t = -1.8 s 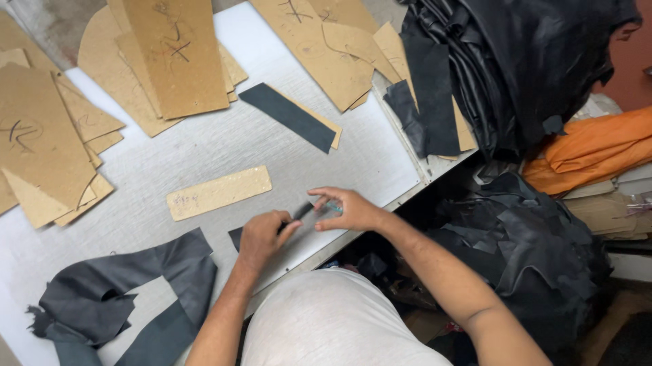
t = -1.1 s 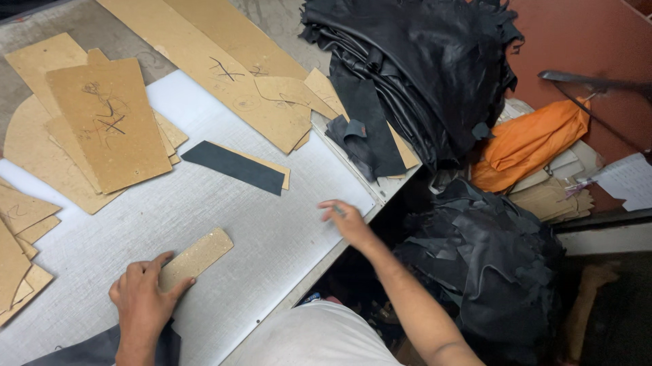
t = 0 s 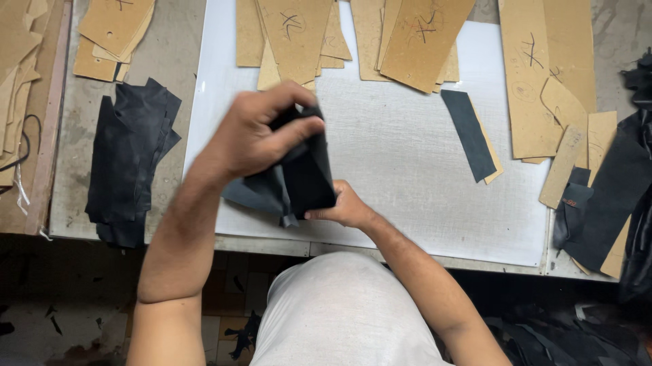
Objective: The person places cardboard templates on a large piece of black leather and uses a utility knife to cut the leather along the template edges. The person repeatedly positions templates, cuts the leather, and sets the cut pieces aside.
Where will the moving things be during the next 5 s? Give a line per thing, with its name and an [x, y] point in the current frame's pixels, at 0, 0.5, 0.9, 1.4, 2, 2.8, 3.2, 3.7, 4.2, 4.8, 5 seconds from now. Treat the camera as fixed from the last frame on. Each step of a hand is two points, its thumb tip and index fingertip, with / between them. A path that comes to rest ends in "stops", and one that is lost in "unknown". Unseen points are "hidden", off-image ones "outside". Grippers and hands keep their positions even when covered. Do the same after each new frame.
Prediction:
teal utility knife: [490, 199] [493, 175] [503, 218] [489, 197] [353, 167] [422, 188] [433, 198] [439, 207] [450, 222] [453, 204] [455, 203]
long black leather piece: [295, 168] [346, 114] [343, 163] [322, 160] [306, 87] [314, 156] [313, 163] [296, 185] [288, 173] [290, 182] [289, 172]
left hand: [317, 128]/[313, 115] [223, 98]/[209, 94] [235, 170]/[219, 166] [220, 174]/[220, 175] [268, 31]/outside [249, 153]/[232, 147] [263, 166]/[252, 167] [368, 230]/[362, 181] [396, 188]/[407, 150] [411, 223]/[422, 206] [410, 192]/[421, 170]
right hand: [307, 218]/[306, 202] [493, 166]/[480, 152] [485, 210]/[488, 206] [469, 185]/[475, 189] [338, 169]/[323, 152] [403, 187]/[412, 190] [411, 193]/[423, 180] [413, 201]/[432, 188] [426, 211]/[436, 201] [442, 196]/[436, 189] [443, 195]/[435, 189]

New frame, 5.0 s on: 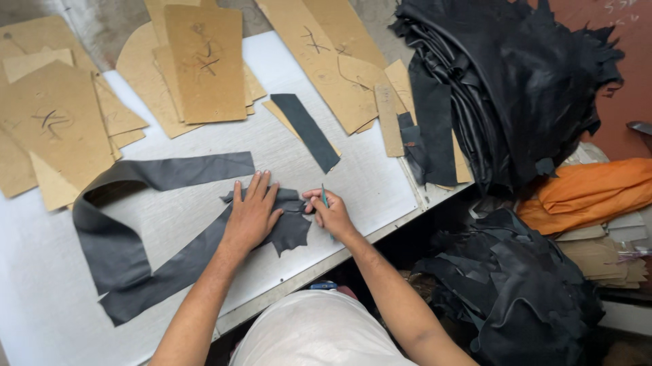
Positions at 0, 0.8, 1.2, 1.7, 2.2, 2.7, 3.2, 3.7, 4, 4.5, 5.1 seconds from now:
teal utility knife: [324, 197] [460, 159] [522, 119] [452, 129] [342, 151] [350, 152] [394, 168] [277, 191] [285, 200] [256, 195] [172, 207]
long black leather piece: [132, 274] [113, 247] stops
angled cardboard strip template with hole: [288, 125] [288, 125] [288, 125] [288, 125] [288, 125] [314, 133] [340, 163] [224, 229] stops
dark green angled leather strip: [306, 131] [306, 131] [306, 131] [306, 131] [306, 131] [293, 129] [292, 150] stops
wide curved black leather panel: [433, 122] [433, 122] [465, 103] [422, 102] [412, 107] stops
long curved cardboard template: [400, 83] [400, 83] [413, 85] [385, 70] stops
left hand: [279, 213]/[275, 189] [265, 197]/[252, 180] [263, 198]/[250, 181] [266, 195]/[247, 179] [286, 256]/[267, 225] [182, 300]/[142, 287] [225, 297]/[207, 277] [205, 267]/[196, 259] [205, 269]/[196, 254] [252, 264]/[226, 243] [261, 259]/[229, 238]
right hand: [310, 197]/[302, 195] [438, 163]/[467, 153] [489, 127]/[509, 114] [437, 131]/[450, 118] [324, 164]/[344, 148] [326, 148]/[331, 137] [370, 166]/[370, 161] [266, 200]/[263, 189] [272, 204]/[270, 197] [259, 198]/[249, 190] [194, 244]/[174, 256]

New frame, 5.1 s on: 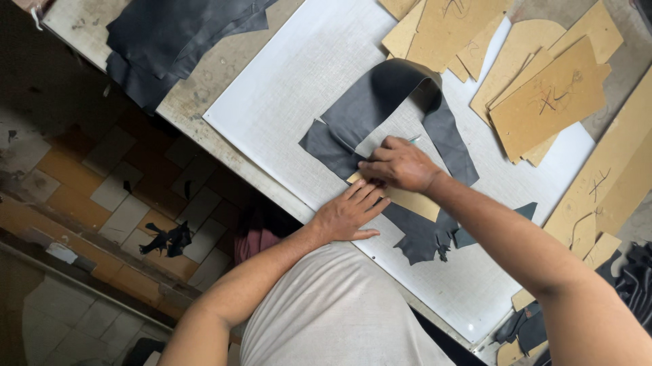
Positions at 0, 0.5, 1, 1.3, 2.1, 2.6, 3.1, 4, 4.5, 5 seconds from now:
teal utility knife: [410, 142] [427, 182] [441, 215] [429, 215] [393, 216] [450, 238] [429, 306] [452, 235] [404, 254] [389, 223]
angled cardboard strip template with hole: [397, 197] [397, 197] [397, 197] [397, 197] [397, 197] [397, 197] [397, 197] [397, 197] [376, 224] [339, 202]
black angled leather strip: hidden hidden hidden hidden hidden hidden hidden [394, 191] [379, 149] outside
jagged black leather scrap: hidden hidden hidden hidden [424, 245] [408, 248] [397, 333] hidden hidden hidden
left hand: [378, 234]/[386, 197] [376, 236]/[382, 201] [396, 231]/[407, 200] [398, 225]/[425, 209] [404, 191]/[409, 194] [392, 188]/[404, 196] [386, 216]/[411, 207] [371, 186]/[378, 158] [369, 135]/[383, 117] [153, 42]/[116, 0]
right hand: [377, 173]/[361, 162] [389, 186]/[385, 173] [441, 221]/[446, 211] [429, 236]/[435, 226] [354, 211]/[349, 187] [411, 227]/[404, 209] [427, 310]/[429, 297] [444, 218]/[446, 210] [380, 251]/[403, 232] [366, 222]/[366, 215]

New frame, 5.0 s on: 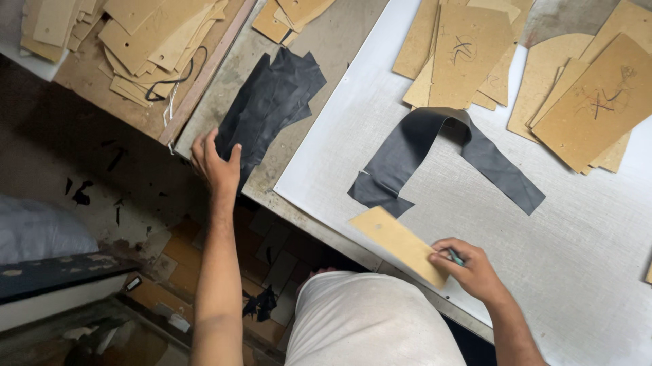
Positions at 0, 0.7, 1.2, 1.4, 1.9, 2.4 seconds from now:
teal utility knife: [455, 257] [418, 197] [557, 230] [542, 202] [627, 337] [633, 333]
long black leather piece: [420, 130] [423, 129] [404, 169] [407, 170] [475, 228] [486, 233]
angled cardboard strip template with hole: [400, 244] outside outside outside hidden hidden
left hand: [239, 147]/[217, 128] [372, 191]/[359, 187] [301, 176]/[295, 164] [299, 166]/[294, 152] [372, 169]/[377, 154] [384, 193]/[384, 163]
right hand: [430, 259]/[430, 253] [396, 197]/[392, 189] [537, 208]/[557, 206] [518, 200]/[530, 198] [604, 300]/[615, 302] [614, 300]/[626, 313]

